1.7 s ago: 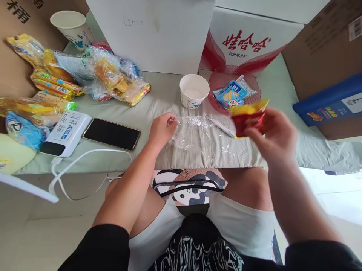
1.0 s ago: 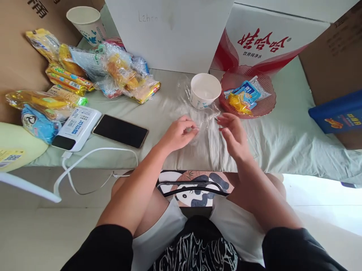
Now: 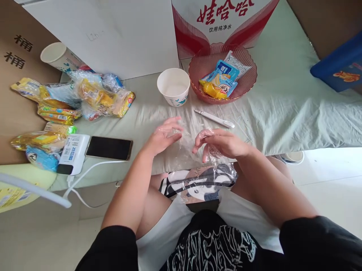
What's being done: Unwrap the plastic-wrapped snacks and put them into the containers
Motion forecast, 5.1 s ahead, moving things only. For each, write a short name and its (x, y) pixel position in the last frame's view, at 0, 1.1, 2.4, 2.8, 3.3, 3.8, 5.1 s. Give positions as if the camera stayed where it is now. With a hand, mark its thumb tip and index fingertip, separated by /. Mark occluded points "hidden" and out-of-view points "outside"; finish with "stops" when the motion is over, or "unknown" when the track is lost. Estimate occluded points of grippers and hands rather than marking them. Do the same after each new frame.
clear plastic wrap sheet: (195, 151) (174, 133) (188, 160) (178, 151) (186, 142) (183, 144) (182, 131)
left hand: (184, 135)/(181, 132) (140, 118)/(136, 113) (163, 126)/(160, 131) (133, 112)/(161, 113) (178, 135)/(177, 131) (160, 125)/(164, 138) (173, 134)/(168, 125)
right hand: (210, 122)/(204, 117) (211, 116)/(215, 111) (204, 123)/(195, 125) (184, 145)/(191, 145) (197, 128)/(197, 131) (193, 129)/(195, 120) (192, 134)/(196, 122)

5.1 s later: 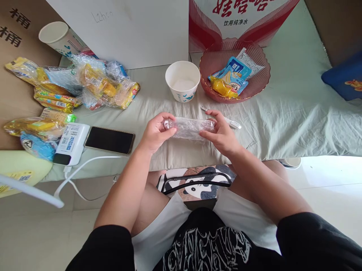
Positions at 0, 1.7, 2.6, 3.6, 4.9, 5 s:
clear plastic wrap sheet: (95, 81) (95, 81) (95, 47) (199, 115) (190, 114) (190, 114)
pair of yellow-orange snack packets: (97, 82) (97, 82) (106, 65) (202, 126) (194, 123) (194, 123)
left hand: (179, 130)/(173, 121) (163, 128)/(166, 133) (156, 123)/(161, 127) (201, 115)/(198, 115) (200, 143)/(190, 108) (200, 142)/(190, 108)
right hand: (199, 132)/(203, 119) (137, 69)/(134, 66) (115, 95)/(103, 69) (194, 144)/(184, 140) (193, 141)/(196, 111) (194, 141)/(196, 112)

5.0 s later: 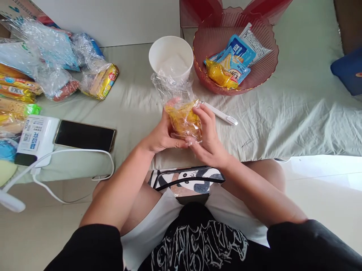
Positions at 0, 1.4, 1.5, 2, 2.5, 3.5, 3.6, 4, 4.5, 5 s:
clear plastic wrap sheet: (179, 109) (184, 122) (186, 122) (155, 99) (167, 105) (159, 101) (164, 104) (169, 116) (179, 119) (177, 134)
pair of yellow-orange snack packets: (184, 120) (183, 127) (185, 127) (154, 105) (164, 108) (164, 106) (167, 110) (174, 117) (178, 117) (177, 122)
white utility knife: (221, 114) (221, 114) (221, 114) (211, 109) (187, 121) (213, 111) (213, 108) (220, 114) stops
left hand: (190, 143)/(180, 100) (187, 134)/(188, 111) (188, 136)/(190, 116) (163, 121)/(156, 102) (174, 123)/(172, 113) (172, 119)/(135, 82) (175, 124)/(150, 89) (160, 114)/(142, 98) (160, 118)/(157, 112) (144, 124)/(146, 138)
right hand: (183, 142)/(186, 106) (188, 134)/(181, 125) (191, 130)/(183, 125) (214, 115)/(213, 110) (185, 129)/(182, 128) (214, 113)/(211, 109) (216, 113)/(215, 104) (195, 137)/(190, 123) (207, 133)/(207, 116) (194, 145)/(193, 149)

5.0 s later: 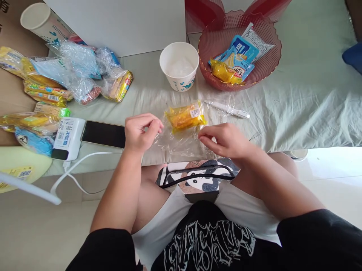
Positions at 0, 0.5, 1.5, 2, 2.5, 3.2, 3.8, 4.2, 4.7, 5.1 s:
clear plastic wrap sheet: (186, 126) (185, 132) (174, 126) (171, 131) (173, 127) (179, 132) (187, 109) (186, 127) (187, 124) (192, 134)
pair of yellow-orange snack packets: (186, 117) (186, 120) (186, 135) (215, 134) (218, 45) stops
left hand: (157, 118)/(158, 132) (174, 123)/(170, 119) (149, 93)/(151, 108) (153, 102)/(149, 114) (159, 103)/(156, 113) (191, 128)/(193, 132) (156, 105)/(152, 115) (153, 101)/(148, 112) (153, 103)/(153, 107) (164, 124)/(162, 116)
right hand: (201, 137)/(201, 142) (194, 133)/(188, 118) (196, 141)/(184, 134) (214, 147)/(213, 118) (232, 21)/outside (174, 104)/(185, 92) (221, 101)/(221, 105) (216, 104)/(226, 106) (212, 112)/(222, 106) (232, 96)/(239, 101)

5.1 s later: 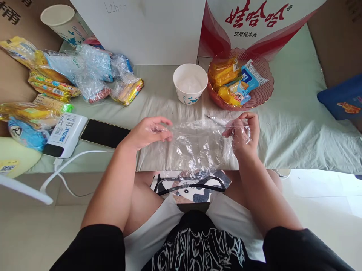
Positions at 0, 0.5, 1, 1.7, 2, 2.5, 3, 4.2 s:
clear plastic wrap sheet: (197, 145) (191, 143) (194, 137) (198, 135) (199, 158) (197, 151) (201, 141) (199, 154)
left hand: (173, 133)/(170, 125) (166, 117)/(165, 116) (160, 113)/(160, 113) (160, 123)/(156, 112) (173, 128)/(172, 115) (167, 107)/(175, 103) (189, 139)/(172, 104) (190, 139)/(184, 143)
right hand: (236, 116)/(240, 121) (222, 124)/(229, 125) (235, 121)/(238, 121) (246, 130)/(244, 118) (230, 125)/(211, 125) (207, 137)/(212, 118) (212, 131)/(218, 115) (212, 138)/(212, 141)

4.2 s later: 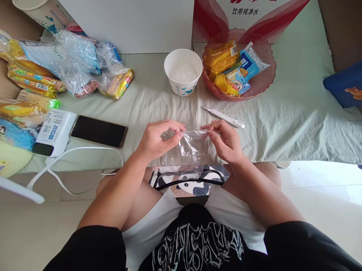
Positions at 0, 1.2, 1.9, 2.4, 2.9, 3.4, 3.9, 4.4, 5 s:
clear plastic wrap sheet: (193, 149) (196, 148) (190, 138) (190, 129) (188, 128) (189, 131) (180, 125) (194, 141) (192, 136)
left hand: (184, 134)/(178, 138) (182, 140)/(180, 143) (179, 137)/(185, 126) (170, 127)/(174, 118) (174, 142)/(179, 142) (171, 131)/(171, 130) (161, 129)/(162, 124) (185, 140)/(187, 138) (195, 134)/(189, 135)
right hand: (207, 131)/(208, 135) (216, 133)/(219, 140) (204, 141)/(201, 140) (208, 137)/(205, 141) (200, 140)/(198, 142) (205, 124)/(210, 112) (193, 139)/(187, 128) (193, 145)/(195, 130) (195, 139)/(197, 139)

